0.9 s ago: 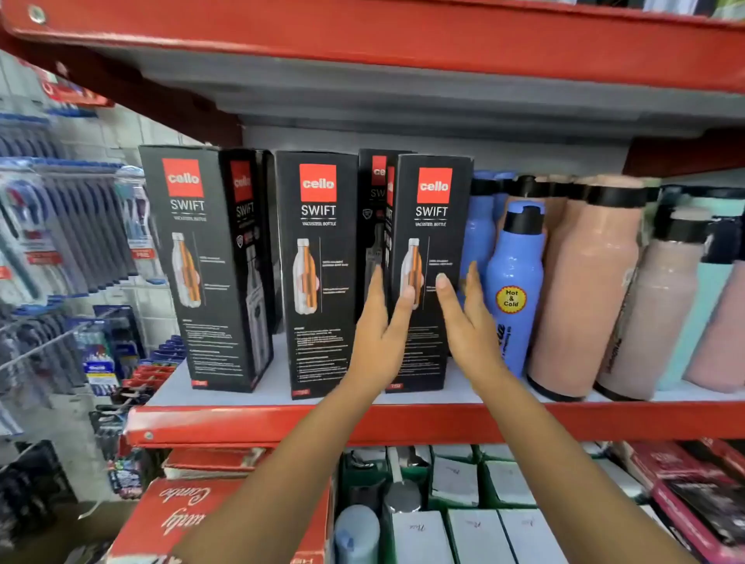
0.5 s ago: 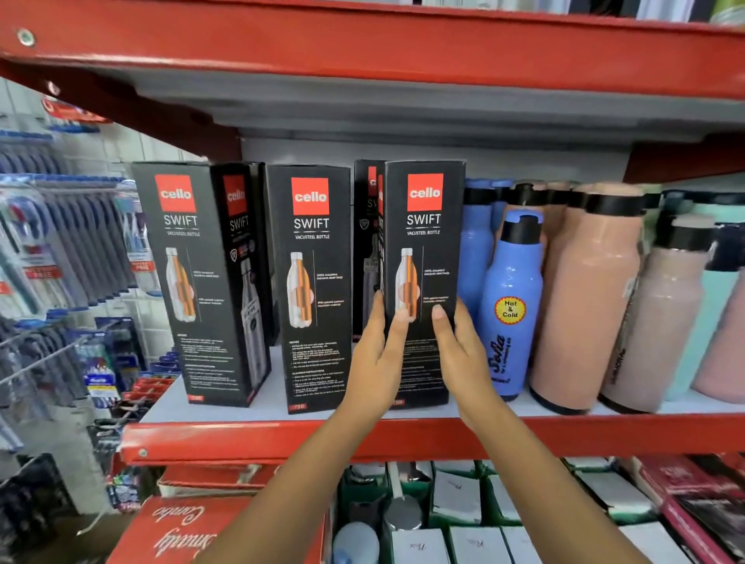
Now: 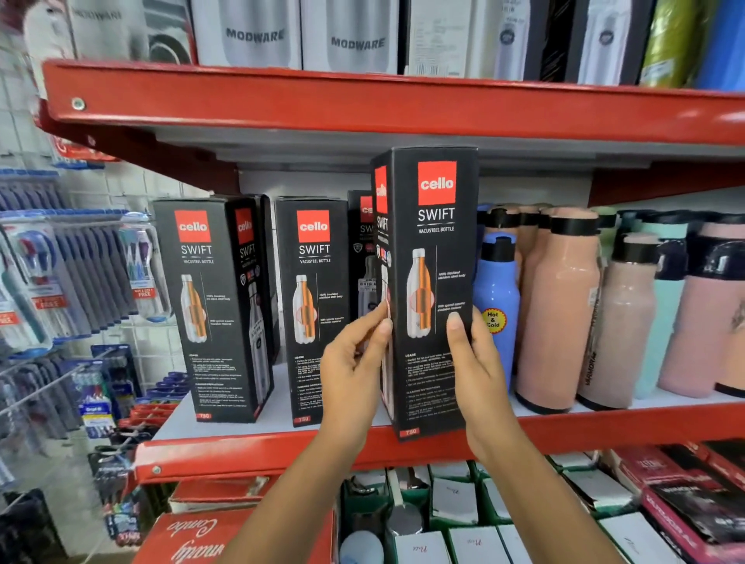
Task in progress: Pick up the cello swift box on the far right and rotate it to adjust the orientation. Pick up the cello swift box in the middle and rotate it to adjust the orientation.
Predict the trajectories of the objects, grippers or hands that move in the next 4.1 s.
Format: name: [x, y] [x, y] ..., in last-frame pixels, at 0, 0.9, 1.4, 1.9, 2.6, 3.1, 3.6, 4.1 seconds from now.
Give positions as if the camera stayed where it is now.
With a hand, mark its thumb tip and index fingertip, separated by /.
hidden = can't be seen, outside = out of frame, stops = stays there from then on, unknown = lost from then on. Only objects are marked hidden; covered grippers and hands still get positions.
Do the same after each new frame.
black Cello Swift bottle box: [427, 291] [420, 285] [413, 302] stops
black Cello Swift bottle box: [317, 309] [317, 309] [317, 309] [317, 309] [317, 309] [321, 294] [316, 296] [320, 307]
left hand: [388, 324]/[390, 302] [401, 331]/[380, 301] [392, 339]/[377, 317] [372, 324]/[365, 306] [278, 334]/[296, 317] [302, 350]/[270, 312] [310, 350]/[284, 311] [306, 350]/[289, 322]
right hand: [450, 318]/[440, 295] [423, 318]/[425, 287] [419, 327]/[426, 306] [438, 317]/[443, 302] [333, 321]/[333, 315] [317, 343]/[327, 308] [319, 333]/[340, 297] [329, 340]/[342, 314]

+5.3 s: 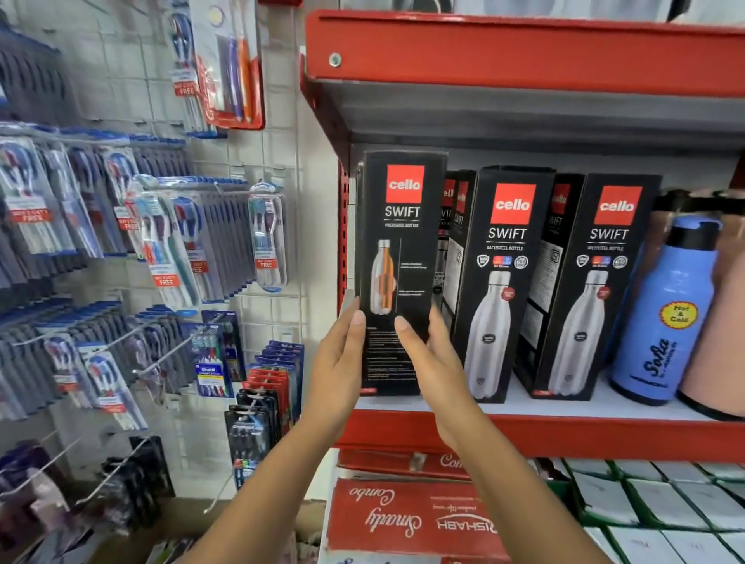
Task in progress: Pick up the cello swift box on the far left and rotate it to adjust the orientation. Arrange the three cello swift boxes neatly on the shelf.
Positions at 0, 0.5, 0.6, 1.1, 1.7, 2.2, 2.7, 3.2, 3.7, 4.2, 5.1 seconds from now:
black Cello Swift bottle box: [591, 287] [591, 287] [591, 287] [591, 287] [591, 287] [591, 287] [591, 287] [591, 287] [591, 287] [591, 287] [567, 287]
black Cello Swift bottle box: [398, 274] [396, 278] [390, 275] [386, 285] stops
left hand: [367, 312]/[376, 293] [398, 341]/[372, 291] [388, 335]/[368, 289] [370, 331]/[354, 298] [364, 337]/[350, 306] [368, 331]/[337, 300] [473, 332]/[449, 308] [470, 333]/[448, 327] [467, 342]/[445, 324] [562, 334]/[530, 333] [555, 350]/[533, 352]
right hand: [394, 317]/[411, 286] [412, 320]/[444, 276] [409, 319]/[438, 278] [397, 322]/[414, 296] [401, 328]/[413, 297] [416, 325]/[427, 303] [507, 331]/[522, 312] [506, 351]/[514, 326] [540, 349]/[528, 331] [651, 338]/[630, 332] [611, 350]/[584, 346]

